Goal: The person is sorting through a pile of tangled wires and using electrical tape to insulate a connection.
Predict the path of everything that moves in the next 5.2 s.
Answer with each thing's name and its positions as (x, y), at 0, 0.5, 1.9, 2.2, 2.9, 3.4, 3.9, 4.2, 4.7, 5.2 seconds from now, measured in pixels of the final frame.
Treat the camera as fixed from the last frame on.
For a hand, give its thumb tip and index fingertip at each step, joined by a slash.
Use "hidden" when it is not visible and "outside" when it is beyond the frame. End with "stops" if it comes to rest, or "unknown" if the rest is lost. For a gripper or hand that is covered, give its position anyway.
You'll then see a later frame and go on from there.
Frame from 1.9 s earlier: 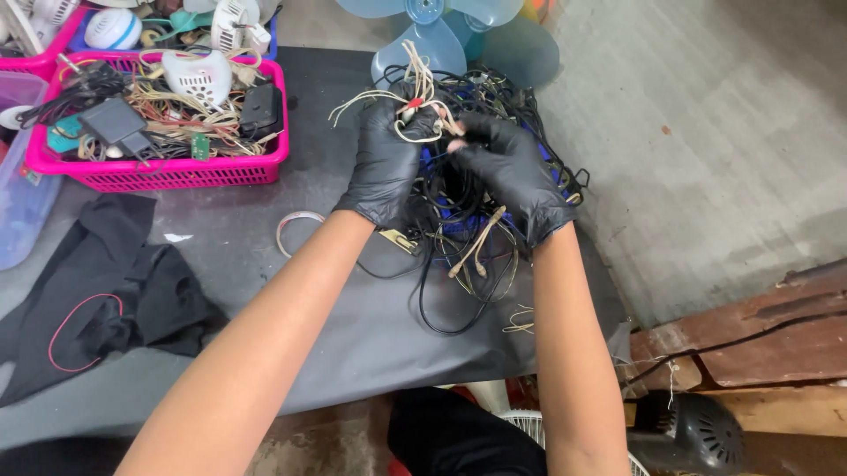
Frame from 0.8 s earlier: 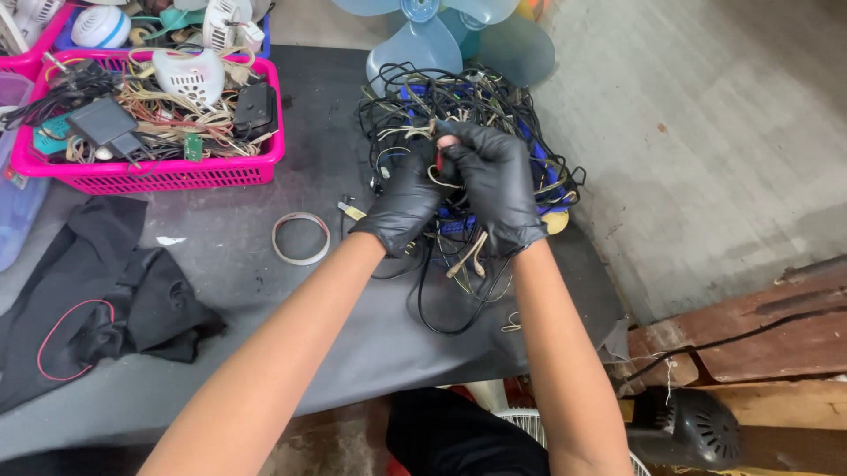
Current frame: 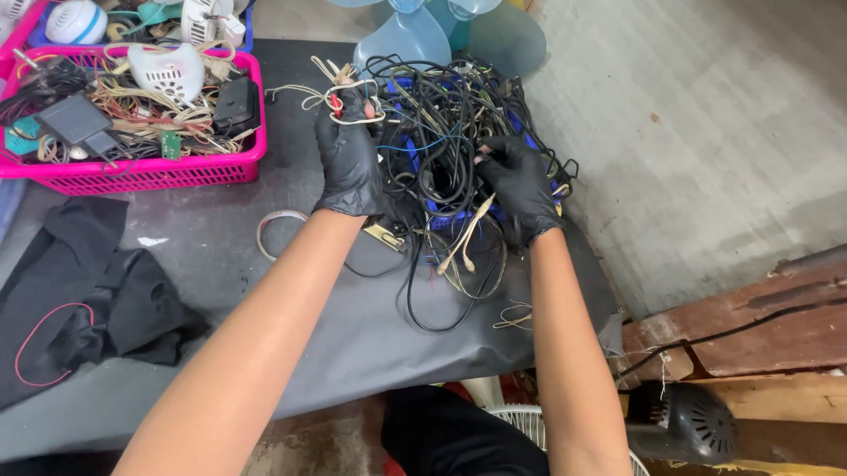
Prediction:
white wire bundle with red clip: (337, 99) (340, 101) (249, 190) (243, 179) (254, 197) (245, 186) (242, 206) (232, 201) (245, 179) (185, 180)
tangle of black cables: (457, 143) (458, 139) (424, 160) stops
left hand: (343, 93)/(363, 84) (351, 89)/(370, 109) (270, 211)/(268, 197) (242, 201)/(246, 174) (245, 215)/(229, 166) (217, 206)/(200, 160) (182, 197)/(169, 182) (199, 208)/(182, 158) (190, 171)/(171, 178) (69, 150)/(68, 136)
right hand: (476, 157)/(480, 148) (446, 158)/(453, 126) (241, 209)/(259, 203) (273, 209)/(282, 205) (289, 173)/(301, 144) (320, 170)/(313, 179) (337, 162)/(316, 179) (256, 201)/(259, 190) (289, 194)/(286, 181) (296, 222)/(294, 210)

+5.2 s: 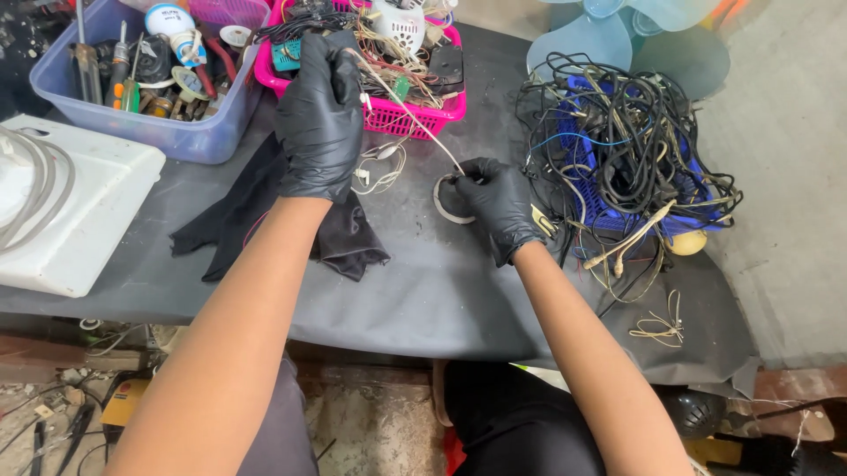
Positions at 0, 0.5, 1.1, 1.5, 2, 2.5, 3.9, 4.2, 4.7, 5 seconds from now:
white wire bundle with red clip: (394, 119) (427, 173) (414, 139) (407, 132) (437, 157) (453, 142) (450, 147) (444, 138) stops
left hand: (338, 68)/(342, 56) (418, 153)/(455, 66) (401, 121)/(427, 111) (392, 95)/(379, 120) (410, 111)/(413, 49) (441, 146)/(437, 143) (452, 136)/(454, 128) (437, 126)/(438, 128) (457, 134)/(458, 128) (449, 137)/(455, 128)
right hand: (458, 182)/(455, 172) (460, 160)/(450, 149) (454, 161)/(446, 139) (479, 151)/(467, 148) (461, 156)/(468, 144) (456, 149)/(463, 140) (442, 156)/(455, 146) (443, 151)/(457, 142) stops

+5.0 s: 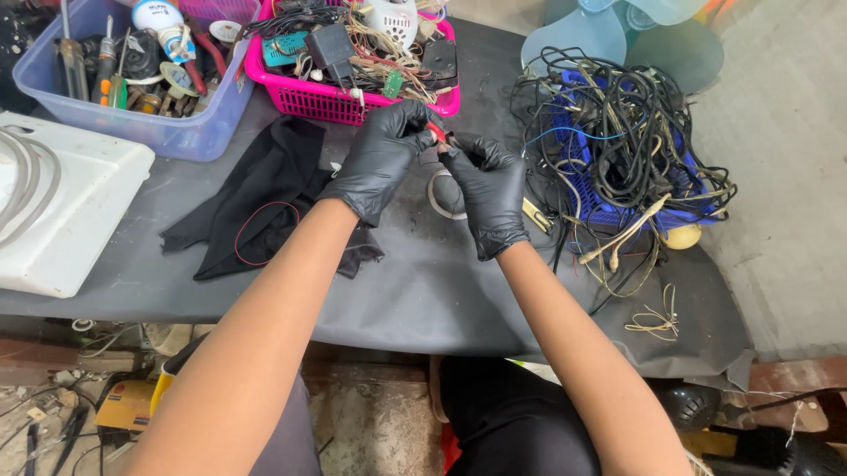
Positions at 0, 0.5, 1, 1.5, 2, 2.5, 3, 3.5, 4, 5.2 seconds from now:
white wire bundle with red clip: (437, 132) (442, 133) (445, 134) (442, 130) (439, 128) (440, 134) (457, 129) (447, 101) (404, 89) (414, 91)
left hand: (444, 132)/(449, 123) (453, 136)/(454, 129) (456, 132)/(453, 126) (442, 116)/(442, 120) (450, 121)/(446, 119) (438, 125)/(437, 128) (427, 113)/(416, 131) (433, 111)/(444, 114) (403, 76)/(411, 85) (411, 101)/(426, 103)
right hand: (437, 144)/(449, 137) (438, 144)/(448, 135) (443, 144)/(449, 139) (440, 147)/(444, 142) (459, 136)/(452, 144) (454, 143)/(449, 143) (485, 139)/(481, 139) (455, 150)/(469, 116) (439, 162)/(439, 137) (426, 172)/(425, 175)

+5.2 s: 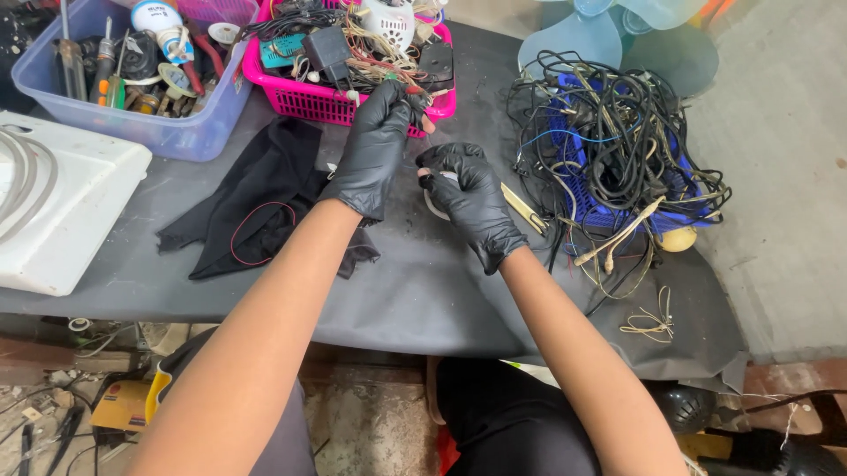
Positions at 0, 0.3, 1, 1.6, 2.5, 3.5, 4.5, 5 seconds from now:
white wire bundle with red clip: (410, 93) (429, 117) (457, 136) (459, 135) (452, 145) (451, 156) (445, 148) (444, 152)
left hand: (407, 102)/(422, 104) (415, 122)/(435, 112) (451, 144)/(461, 139) (447, 148)/(451, 170) (438, 147)/(439, 170) (458, 163)/(468, 154) (437, 144)/(446, 157) (436, 153)/(433, 171)
right hand: (422, 173)/(420, 175) (428, 168)/(426, 159) (455, 142)/(468, 144) (455, 133)/(467, 137) (455, 147)/(458, 144) (466, 158)/(456, 153) (460, 144)/(457, 141) (454, 149)/(458, 143)

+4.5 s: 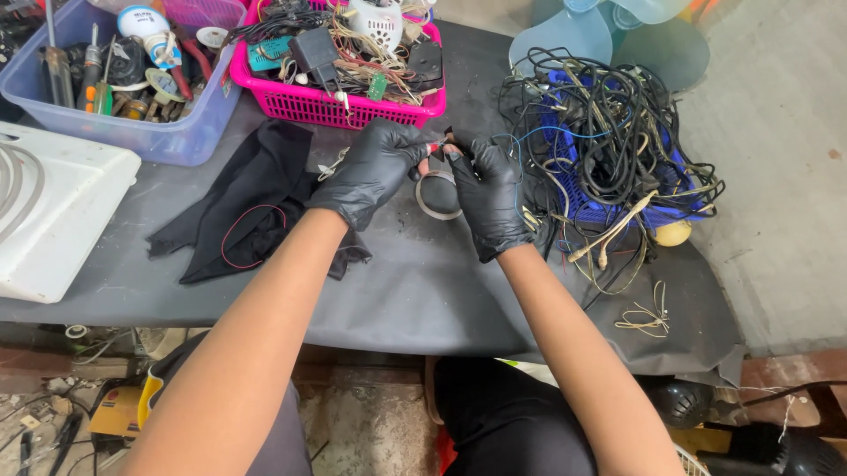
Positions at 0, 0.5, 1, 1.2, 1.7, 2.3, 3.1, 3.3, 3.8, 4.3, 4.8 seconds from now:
white wire bundle with red clip: (434, 147) (434, 151) (429, 150) (426, 145) (417, 122) (414, 122) (387, 142) (385, 143) (387, 147) (390, 142) (391, 117)
left hand: (427, 143)/(436, 156) (426, 152)/(423, 171) (430, 147)/(435, 165) (426, 139)/(435, 152) (412, 111)/(423, 115) (416, 106)/(423, 108) (376, 100)/(379, 96) (373, 93)/(370, 91) (394, 84)/(394, 85) (397, 95)/(389, 93) (372, 82)/(358, 41)
right hand: (448, 143)/(446, 140) (443, 147)/(446, 142) (454, 141)/(456, 147) (452, 142)/(449, 144) (435, 156)/(427, 145) (420, 154)/(415, 133) (375, 166)/(381, 148) (374, 172)/(371, 159) (381, 175)/(373, 160) (385, 179)/(379, 164) (442, 174)/(417, 154)

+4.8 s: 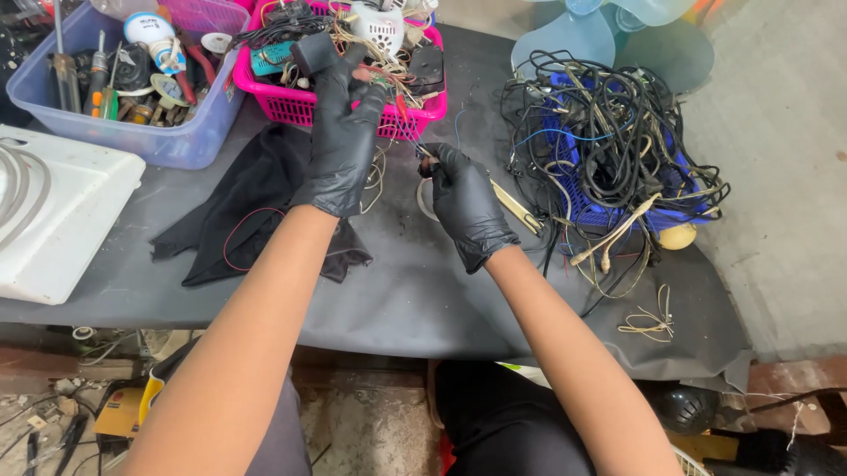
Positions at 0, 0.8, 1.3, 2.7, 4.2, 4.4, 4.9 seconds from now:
white wire bundle with red clip: (394, 122) (420, 160) (416, 161) (422, 131) (413, 130) (417, 131) (421, 126)
left hand: (376, 88)/(362, 47) (398, 169)/(405, 166) (402, 164)/(410, 171) (420, 126)/(429, 135) (417, 118)/(413, 108) (420, 112)/(416, 103) (434, 126)/(444, 99)
right hand: (445, 178)/(420, 158) (425, 168)/(423, 156) (434, 170)/(426, 153) (437, 138)/(433, 141) (408, 160)/(408, 153) (415, 159)/(409, 153) (441, 161)/(430, 170)

